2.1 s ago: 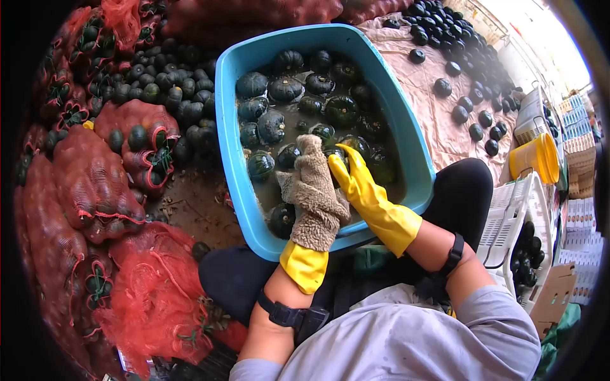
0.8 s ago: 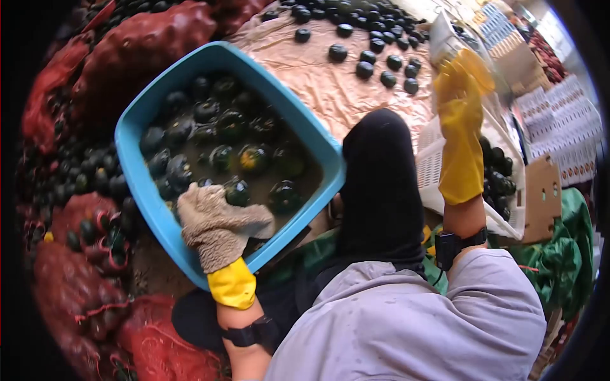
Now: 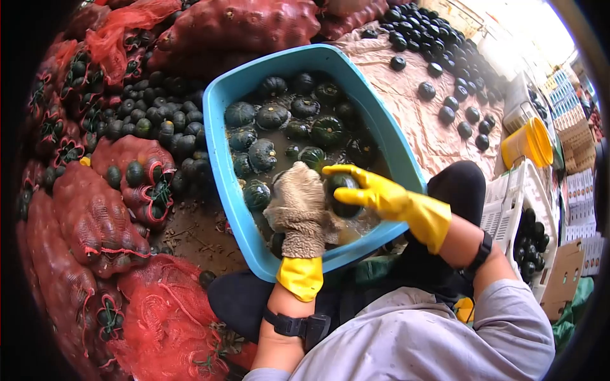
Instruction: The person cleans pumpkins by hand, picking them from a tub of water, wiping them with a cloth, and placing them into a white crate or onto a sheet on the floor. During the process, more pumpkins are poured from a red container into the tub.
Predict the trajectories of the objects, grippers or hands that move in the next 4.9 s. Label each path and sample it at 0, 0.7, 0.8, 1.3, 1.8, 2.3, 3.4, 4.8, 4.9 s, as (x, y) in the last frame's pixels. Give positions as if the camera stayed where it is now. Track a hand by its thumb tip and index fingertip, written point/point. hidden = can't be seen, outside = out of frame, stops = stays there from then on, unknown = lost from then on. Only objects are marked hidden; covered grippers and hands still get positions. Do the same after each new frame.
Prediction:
beige cloth: (300, 210) (305, 221) (306, 215) (290, 222) (290, 221) (298, 221) (287, 218) (302, 220) (300, 212)
dark green pumpkin: (343, 193) (330, 205) (330, 197) (321, 206) (322, 205) (320, 192) (403, 150) hidden hidden
large dark green pumpkin: (377, 192) (377, 192) (377, 192) (377, 192) (377, 192) (377, 192) (377, 192) (324, 201) (329, 207)
left hand: (299, 170)/(307, 167) (344, 196)/(322, 168) (337, 200)/(320, 171) (335, 202)/(308, 175) (334, 202)/(318, 176) (314, 184)/(306, 172) (276, 181)/(275, 172) (312, 180)/(310, 163) (319, 183)/(319, 162)
right hand: (332, 203)/(326, 180) (323, 207)/(318, 183) (320, 199)/(317, 175) (323, 216)/(312, 177) (321, 204)/(316, 177) (317, 197)/(323, 172) (440, 133)/(398, 129) (313, 207)/(321, 172) (319, 211)/(323, 174)

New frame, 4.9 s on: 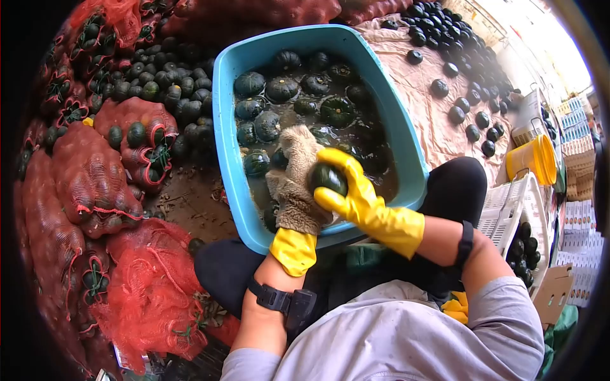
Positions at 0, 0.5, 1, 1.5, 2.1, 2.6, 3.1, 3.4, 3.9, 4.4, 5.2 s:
beige cloth: (298, 183) (293, 188) (283, 188) (292, 191) (288, 193) (290, 190) (329, 193) (315, 195) (302, 197) (295, 190) (301, 189)
large dark green pumpkin: (329, 183) (328, 177) (320, 175) (317, 164) (339, 176) hidden hidden hidden hidden hidden hidden
small dark green pumpkin: hidden hidden hidden hidden hidden hidden (340, 144) (334, 160) (323, 171) (317, 167) (319, 163)
left hand: (321, 156)/(324, 136) (338, 168)/(325, 146) (334, 173)/(312, 139) (299, 148)/(302, 132) (300, 155)/(301, 153) (284, 148)/(288, 146) (324, 147)/(336, 141) (328, 148)/(332, 138) (341, 172)/(324, 151) (327, 160)/(309, 144) (323, 154)/(308, 138)
right hand: (318, 185)/(327, 147) (316, 177)/(319, 145) (323, 182)/(319, 147) (315, 168)/(327, 130) (357, 143)/(330, 150) (338, 170)/(327, 147) (325, 143)/(336, 125) (321, 164)/(329, 137) (332, 150)/(334, 128) (312, 182)/(321, 147) (309, 170)/(320, 139)

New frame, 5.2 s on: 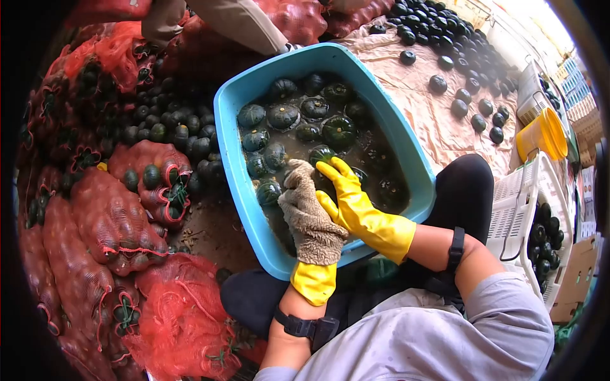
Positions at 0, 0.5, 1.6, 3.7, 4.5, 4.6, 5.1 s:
beige cloth: (311, 215) (303, 220) (306, 222) (317, 236) (303, 243) (307, 245) (309, 240)
small dark green pumpkin: (324, 188) (534, 148) hidden hidden hidden hidden hidden
glossy green pumpkin: hidden hidden hidden (334, 225) (328, 221) (324, 217) (328, 208)
left hand: (326, 179)/(310, 166) (292, 183)/(302, 171) (307, 186)/(288, 187) (351, 194)/(340, 175) (321, 210)/(315, 191) (310, 205)/(308, 191) (326, 201)/(313, 188)
right hand: (317, 195)/(322, 165) (538, 144)/(522, 128) (360, 176)/(348, 162) (328, 219)/(324, 183) (327, 224)/(321, 193) (327, 211)/(323, 192) (327, 213)/(330, 186)

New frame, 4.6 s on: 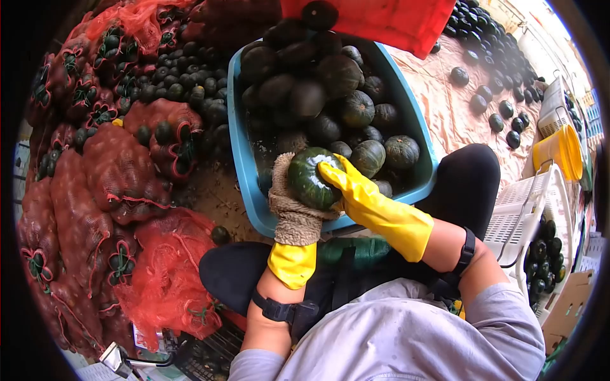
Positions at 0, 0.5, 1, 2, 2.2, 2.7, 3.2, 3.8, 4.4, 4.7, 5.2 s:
beige cloth: (295, 205) (297, 198) (286, 197) (287, 196) (296, 186) (255, 187) (270, 199) (263, 196) (283, 181) (282, 178) (285, 195)
glossy green pumpkin: (315, 178) (321, 170) (319, 188) (317, 172) (321, 166) hidden hidden hidden hidden hidden hidden
dark green pumpkin: hidden hidden hidden hidden hidden hidden hidden (306, 158) (308, 208) (310, 191) (314, 186)
left hand: (303, 164)/(305, 152) (319, 161)/(308, 148) (336, 182)/(320, 160) (331, 173)/(306, 148) (296, 139)/(311, 134) (254, 147)/(268, 140) (298, 173)/(281, 152) (274, 150)/(274, 142) (328, 161)/(323, 129) (339, 178)/(301, 125) (328, 185)/(309, 149)
right hand: (315, 169)/(318, 154) (317, 173)/(327, 149) (317, 186)/(319, 154) (311, 176)/(321, 145) (311, 173)/(328, 142) (562, 188)/(559, 176) (305, 179)/(296, 169) (302, 175)/(302, 139) (303, 203)/(297, 172) (303, 189)/(294, 158) (307, 180)/(297, 160)

